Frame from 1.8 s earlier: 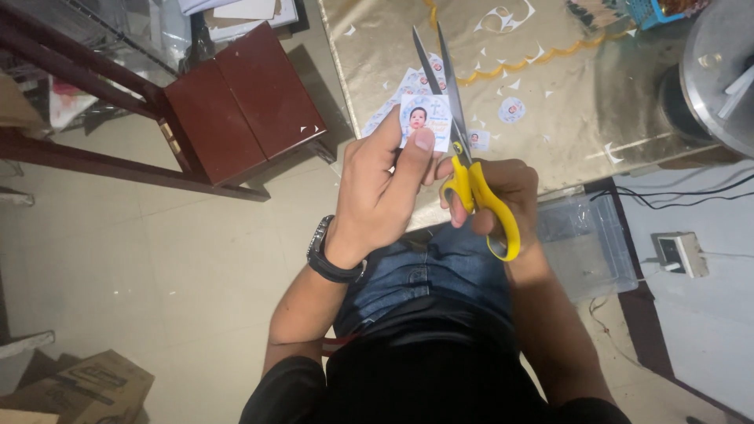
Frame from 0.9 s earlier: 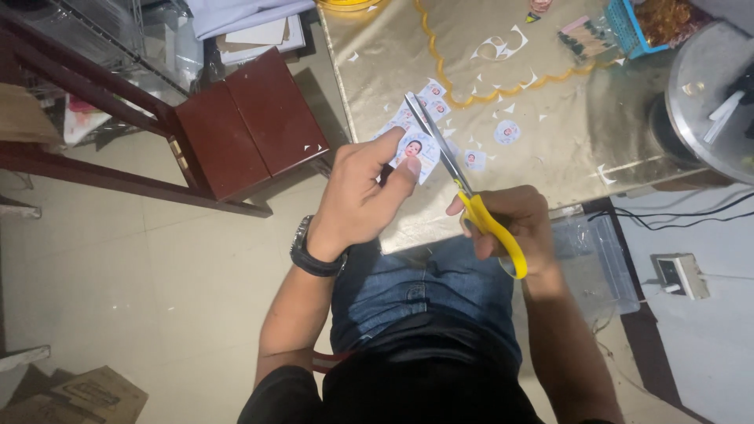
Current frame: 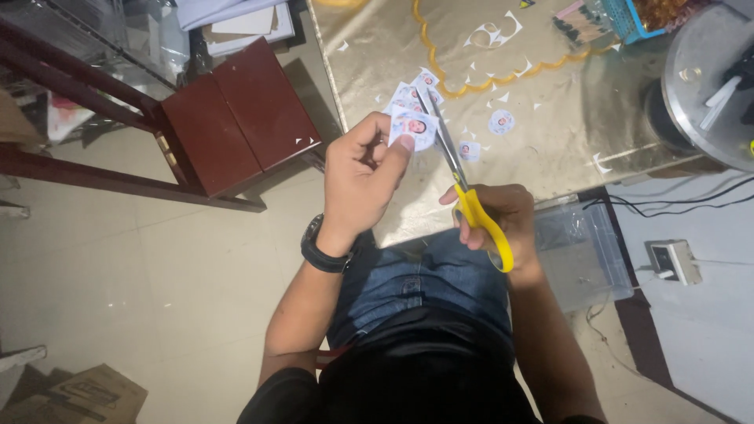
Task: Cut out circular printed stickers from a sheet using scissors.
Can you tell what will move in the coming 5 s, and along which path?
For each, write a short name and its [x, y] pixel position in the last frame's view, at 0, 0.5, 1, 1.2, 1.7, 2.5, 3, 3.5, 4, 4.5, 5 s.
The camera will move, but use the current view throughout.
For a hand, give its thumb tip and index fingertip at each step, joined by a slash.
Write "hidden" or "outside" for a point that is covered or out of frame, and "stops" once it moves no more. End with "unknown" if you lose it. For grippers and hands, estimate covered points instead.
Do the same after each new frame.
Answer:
yellow-handled scissors: [463, 187] [461, 181] [466, 182] [468, 183] [469, 186] [466, 183] [472, 189] [475, 190] [476, 195] stops
printed portrait sticker: [413, 130] [427, 143] [430, 148] [430, 149] [423, 143] [418, 130] [424, 140] [427, 142] [430, 155] [419, 159] [420, 149]
left hand: [410, 140]/[410, 146] [422, 156]/[425, 168] [427, 158]/[428, 169] [426, 160]/[420, 173] [417, 154]/[413, 166] [407, 131]/[416, 133] [425, 141]/[425, 144] [425, 142]/[424, 149] [430, 154]/[427, 155] [420, 158]/[414, 163] [420, 151]/[415, 154]
right hand: [468, 241]/[447, 199] [482, 245]/[442, 199] [488, 248]/[445, 198] [489, 254]/[451, 201] [486, 256]/[456, 205] [478, 250]/[455, 206] [483, 256]/[458, 204] [480, 254]/[463, 207] [491, 263]/[467, 212] [483, 266]/[469, 221] [473, 257]/[468, 218]

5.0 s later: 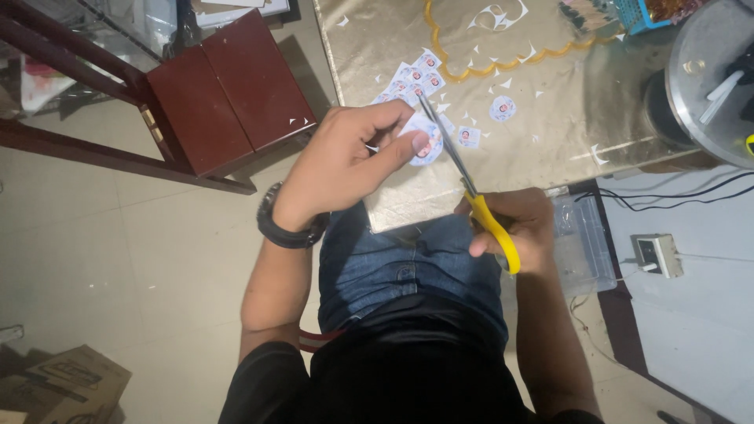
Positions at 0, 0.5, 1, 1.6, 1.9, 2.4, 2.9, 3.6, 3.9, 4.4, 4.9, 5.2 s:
yellow-handled scissors: [471, 191] [479, 187] [483, 184] [487, 187] [486, 187] [472, 196] [476, 187] [523, 305] [494, 341] [496, 362] stops
printed portrait sticker: [421, 139] [425, 107] [442, 125] [449, 132] [445, 135] [419, 143] [410, 139] [454, 148] [489, 135] [492, 103] stops
left hand: [421, 141]/[415, 144] [427, 121]/[424, 121] [441, 137]/[453, 151] [451, 145]/[459, 154] [445, 147]/[453, 155] [419, 156]/[409, 164] [403, 147]/[400, 151] [442, 147]/[443, 146] [469, 129]/[477, 132] [480, 88]/[478, 89] [485, 115]/[486, 96] [480, 128]/[482, 108]
right hand: [472, 252]/[466, 211] [478, 248]/[467, 201] [488, 251]/[466, 196] [494, 255]/[466, 198] [489, 254]/[469, 204] [477, 258]/[465, 212] [463, 233]/[465, 202] [508, 302]/[506, 306] [484, 335]/[481, 343] [488, 352]/[479, 362] stops

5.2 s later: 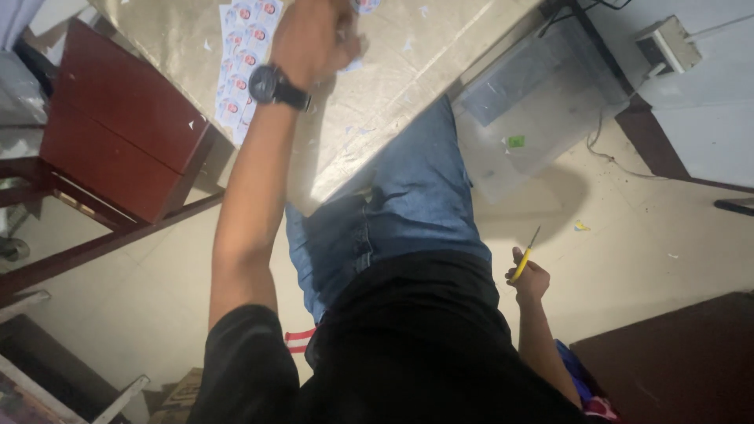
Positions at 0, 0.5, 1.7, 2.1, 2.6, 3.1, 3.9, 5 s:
yellow-handled scissors: [527, 253] [556, 201] [310, 163] [264, 163] [248, 155] [252, 149] [265, 150] [277, 160]
printed portrait sticker: [352, 62] [347, 52] [95, 212] [18, 233] outside outside outside [12, 254]
left hand: [359, 43]/[348, 19] [357, 63]/[333, 37] [193, 143]/[208, 137] [153, 147]/[177, 139] [109, 148]/[132, 138] [115, 144]/[126, 133] [138, 143]/[150, 125] [144, 155]/[166, 155]
right hand: [515, 249]/[514, 261] [538, 209]/[538, 208] [349, 279]/[310, 162] [321, 265]/[266, 166] [313, 249]/[247, 158] [305, 253]/[259, 159] [308, 257]/[285, 173] [326, 257]/[325, 195]

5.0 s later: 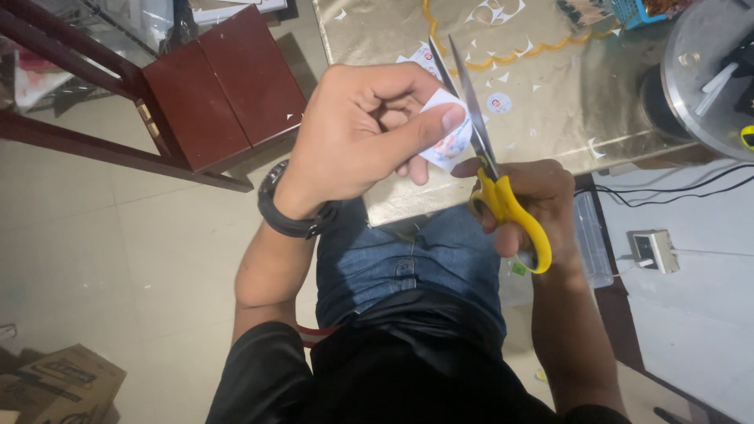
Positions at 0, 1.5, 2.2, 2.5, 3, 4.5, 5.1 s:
yellow-handled scissors: [489, 168] [491, 166] [488, 150] [495, 142] [505, 150] [501, 161] [506, 156]
printed portrait sticker: [443, 130] [445, 129] [449, 103] [458, 94] [466, 105] [461, 138] [461, 110]
left hand: [450, 116]/[446, 123] [449, 130]/[456, 133] [450, 104]/[460, 94] [455, 102]/[471, 104] [469, 111]/[470, 129] [464, 146]/[466, 160] [459, 115]/[452, 116]
right hand: [514, 251]/[481, 212] [510, 248]/[471, 182] [502, 226]/[466, 155] [506, 224]/[478, 176] [517, 227]/[479, 159] [500, 224]/[489, 168] [520, 241]/[487, 179]

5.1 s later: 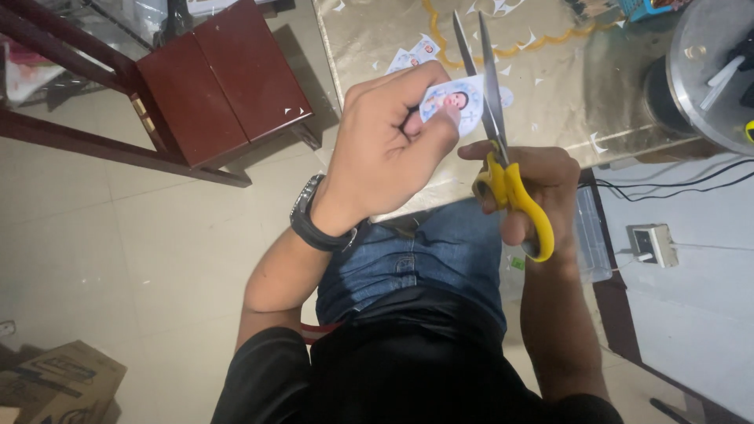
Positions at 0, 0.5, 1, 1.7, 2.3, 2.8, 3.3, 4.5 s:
yellow-handled scissors: [498, 153] [502, 158] [505, 162] [502, 164] [495, 164] [497, 167] [507, 163] [515, 164]
printed portrait sticker: [452, 107] [461, 114] [465, 114] [461, 115] [449, 117] [450, 123] [467, 103] [480, 115]
left hand: [450, 113]/[443, 113] [459, 123]/[453, 124] [468, 118]/[457, 136] [462, 121]/[455, 131] [458, 125]/[445, 133] [449, 139]/[439, 132] [466, 78]/[467, 86] [487, 82]/[480, 86]
right hand: [513, 238]/[480, 176] [519, 243]/[482, 185] [524, 250]/[478, 175] [523, 254]/[483, 196] [512, 252]/[489, 210] [515, 252]/[489, 205] [522, 251]/[490, 197] [533, 253]/[487, 188]

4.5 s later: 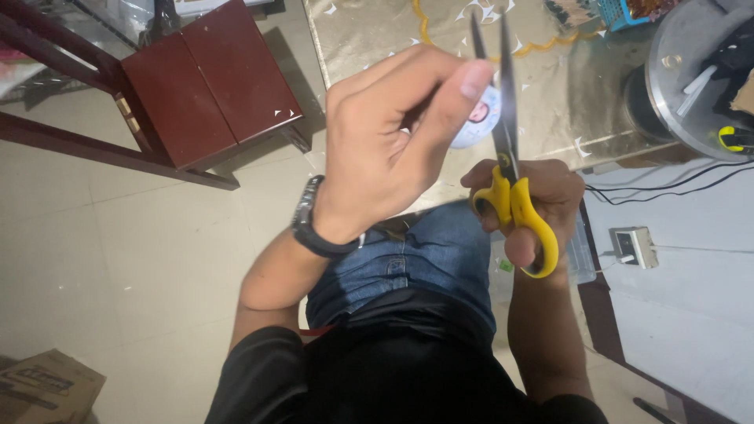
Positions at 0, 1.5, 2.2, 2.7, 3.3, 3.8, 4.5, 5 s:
yellow-handled scissors: [508, 165] [497, 165] [479, 167] [488, 158] [494, 160] [501, 161] [503, 160] [497, 164]
printed portrait sticker: [475, 115] [459, 115] [418, 106] [432, 90] [453, 110] [463, 103] [469, 106] [459, 115]
left hand: [482, 82]/[475, 86] [466, 115]/[456, 144] [419, 108]/[419, 132] [423, 103]/[427, 110] [434, 122]/[410, 149] [449, 116]/[428, 141] [449, 123]/[440, 138] [465, 103]/[462, 113]
right hand: [525, 253]/[479, 188] [512, 256]/[472, 185] [483, 248]/[469, 207] [504, 243]/[475, 180] [516, 249]/[470, 182] [521, 252]/[468, 167] [512, 251]/[470, 174] [512, 252]/[469, 169]

